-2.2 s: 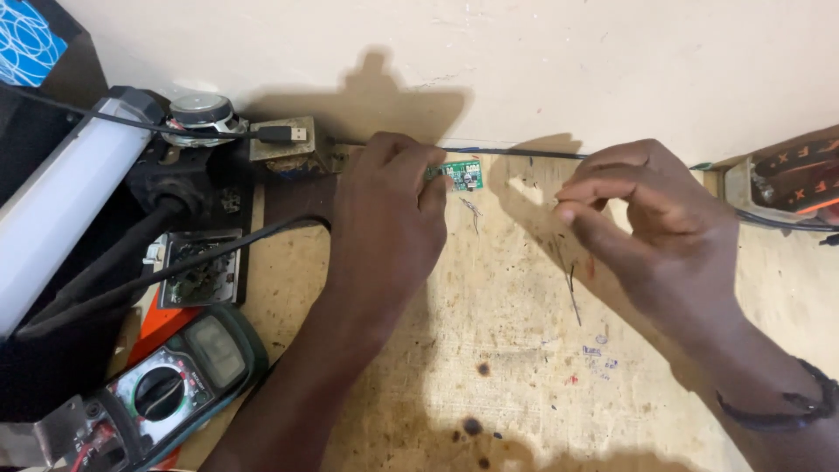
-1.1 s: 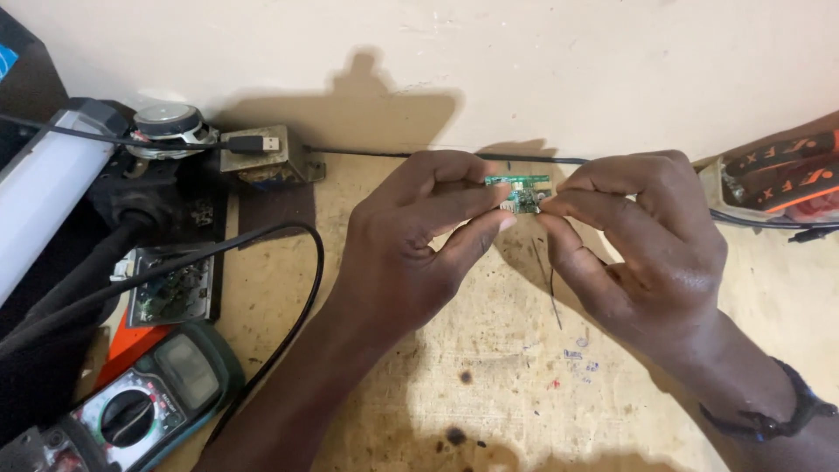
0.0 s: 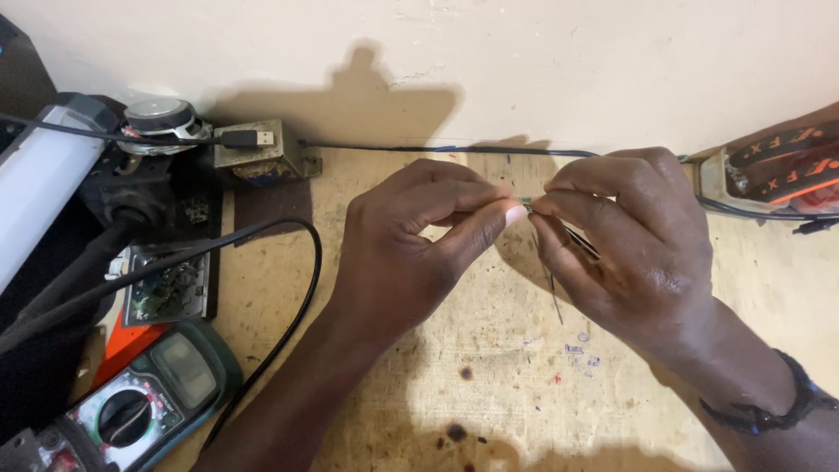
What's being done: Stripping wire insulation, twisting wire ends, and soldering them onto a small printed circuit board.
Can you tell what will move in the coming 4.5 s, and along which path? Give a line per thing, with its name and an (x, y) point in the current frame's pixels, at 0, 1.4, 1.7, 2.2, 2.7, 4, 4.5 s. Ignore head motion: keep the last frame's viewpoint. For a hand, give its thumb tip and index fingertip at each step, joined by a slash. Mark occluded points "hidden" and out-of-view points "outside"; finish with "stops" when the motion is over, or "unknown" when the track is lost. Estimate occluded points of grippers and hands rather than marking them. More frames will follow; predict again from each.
small green circuit board: (522, 205) (518, 230) (520, 231) (527, 235) (528, 237) (528, 242) (521, 238)
left hand: (509, 212)/(509, 193) (504, 243)/(513, 228) (504, 245)/(516, 226) (511, 253)/(520, 228) (515, 256)/(520, 243) (512, 236)/(530, 225) (511, 244)/(519, 222)
right hand: (530, 214)/(542, 201) (538, 225)/(536, 205) (538, 233)/(536, 210) (539, 239)/(539, 221) (537, 241)/(536, 224) (536, 250)/(553, 221) (534, 246)/(546, 211)

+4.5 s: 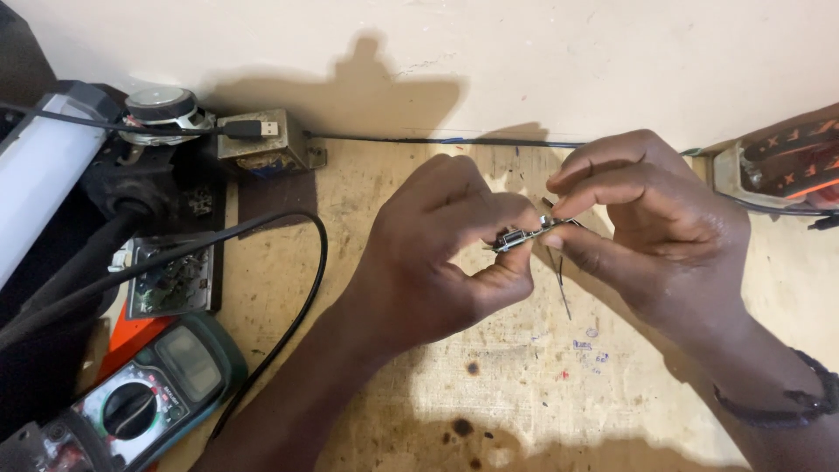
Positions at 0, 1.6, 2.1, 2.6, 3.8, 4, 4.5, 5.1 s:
small green circuit board: (531, 233) hidden hidden (523, 210) (539, 226) stops
black-handled soldering iron: (105, 239) (105, 239) (75, 268) outside (686, 229) (685, 229) (681, 230) (679, 234)
left hand: (520, 239)/(529, 217) (470, 207)/(468, 181) (274, 199)/(261, 155) (506, 220)/(505, 194) (519, 236)/(520, 207) stops
right hand: (544, 242)/(557, 206) (314, 181)/(341, 199) (118, 284)/(28, 261) outside (729, 273)/(751, 266) (729, 274)/(744, 266) (721, 280)/(739, 264) (675, 277)/(744, 260)

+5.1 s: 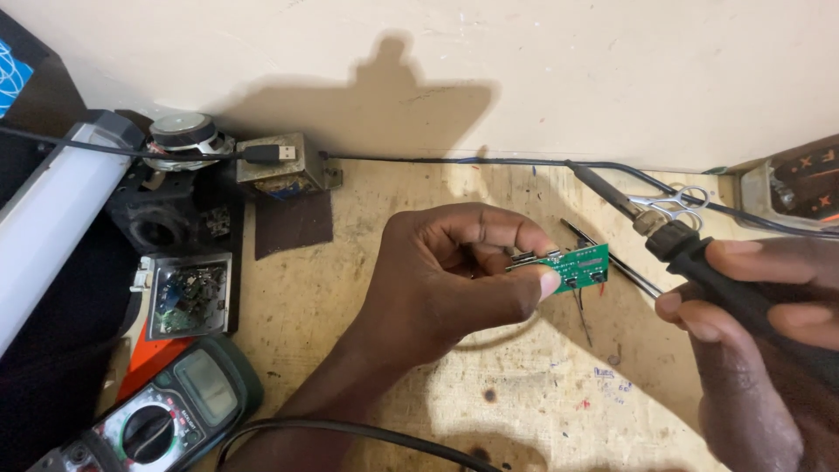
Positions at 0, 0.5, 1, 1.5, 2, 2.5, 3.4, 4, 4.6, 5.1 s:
small green circuit board: (569, 267) (559, 253) (523, 221) (525, 224) (526, 228) (526, 230) (421, 72) (498, 202) (508, 217) (508, 218)
black-handled soldering iron: (718, 274) (726, 282) (690, 340) (676, 349) (670, 350) (671, 351) outside (730, 252) (659, 296) (654, 295)
left hand: (550, 280)/(548, 250) (540, 268)/(539, 238) (506, 236)/(510, 213) (509, 239)/(514, 216) (511, 242)/(517, 219) (509, 242)/(515, 218) (407, 109)/(406, 105) (487, 218)/(494, 216) (494, 227)/(494, 217) (499, 227)/(499, 217)
right hand: (715, 320)/(794, 309) (736, 300)/(730, 307) (643, 361)/(698, 324) (644, 363)/(651, 334) (650, 366)/(638, 355) (648, 360)/(648, 345) outside/(831, 208) (683, 249)/(712, 238) (608, 277)/(596, 329) (622, 297)/(646, 260)

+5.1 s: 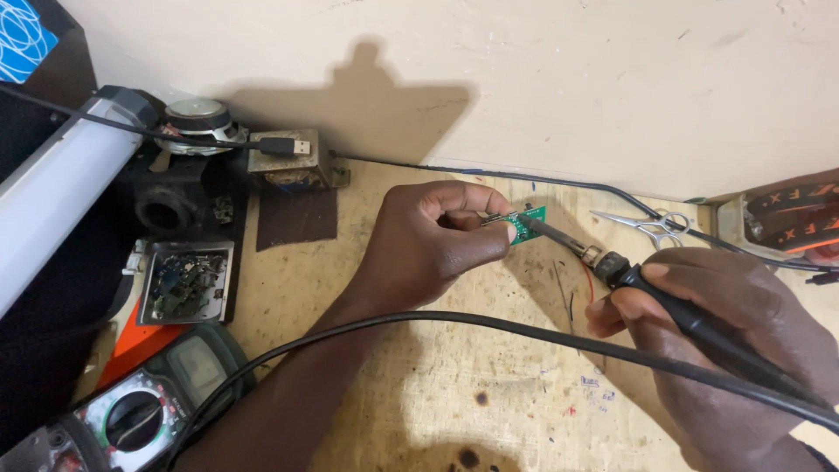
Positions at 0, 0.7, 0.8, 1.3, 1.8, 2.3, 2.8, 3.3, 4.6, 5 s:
black-handled soldering iron: (662, 300) (655, 302) (652, 302) (641, 307) (639, 312) (638, 314) (641, 317) (638, 319) (633, 328) (635, 329)
right hand: (631, 302)/(654, 269) (615, 303)/(641, 277) (607, 300)/(637, 276) (595, 314)/(620, 275) (592, 311)/(613, 285) (589, 313)/(598, 300) (588, 316)/(595, 300) (585, 315)/(588, 309) (584, 318)/(595, 319) (588, 329)/(597, 318)

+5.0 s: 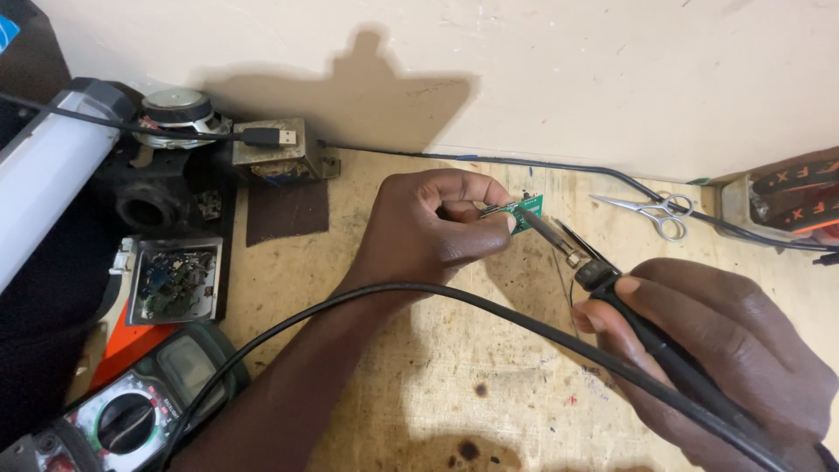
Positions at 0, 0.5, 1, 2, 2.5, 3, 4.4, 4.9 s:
small green circuit board: (520, 214) (521, 213) (509, 179) (503, 187) (503, 187) (503, 187) (525, 216) (526, 219)
black-handled soldering iron: (634, 320) (632, 320) (664, 306) (663, 289) (657, 289) (661, 291) (694, 279) (688, 276)
left hand: (508, 225)/(509, 214) (509, 227)/(510, 214) (489, 199)/(494, 179) (494, 202)/(484, 202) (493, 202)/(490, 202) (493, 201)/(489, 203) (516, 224)/(519, 208) (519, 226)/(523, 208)
right hand: (585, 321)/(594, 310) (585, 322)/(592, 318) (612, 292)/(596, 320) (615, 242)/(619, 295) (611, 244)/(611, 294) (619, 244)/(620, 288) (675, 275)/(682, 264) (664, 263)/(663, 263)

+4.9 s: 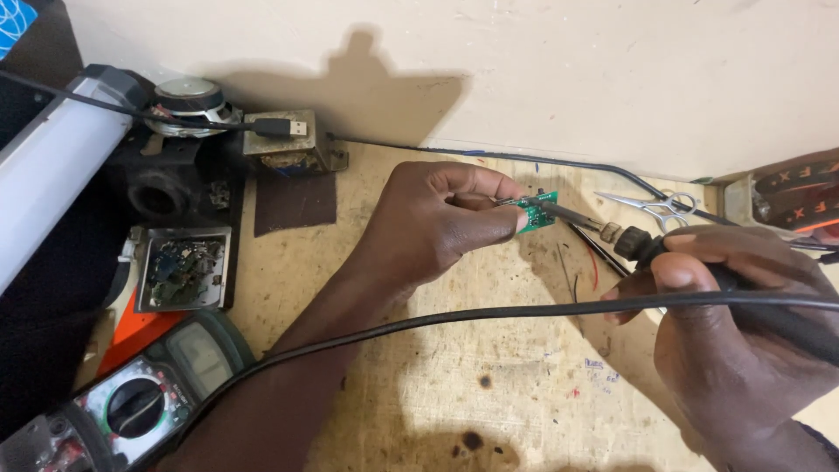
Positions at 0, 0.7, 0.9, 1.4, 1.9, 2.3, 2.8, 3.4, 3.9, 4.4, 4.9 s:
black-handled soldering iron: (692, 267) (683, 268) (683, 269) (687, 268) (681, 268) (678, 270) (696, 270) (678, 285) (669, 285) (662, 292) (686, 292)
right hand: (669, 255)/(667, 256) (661, 247)/(654, 251) (658, 249)/(650, 251) (670, 254)/(666, 262) (657, 245)/(647, 264) (647, 242)/(635, 264) (681, 273)/(688, 259) (651, 270)/(664, 265) (623, 259)/(602, 305) (624, 280)/(610, 288) (657, 279)/(662, 303)

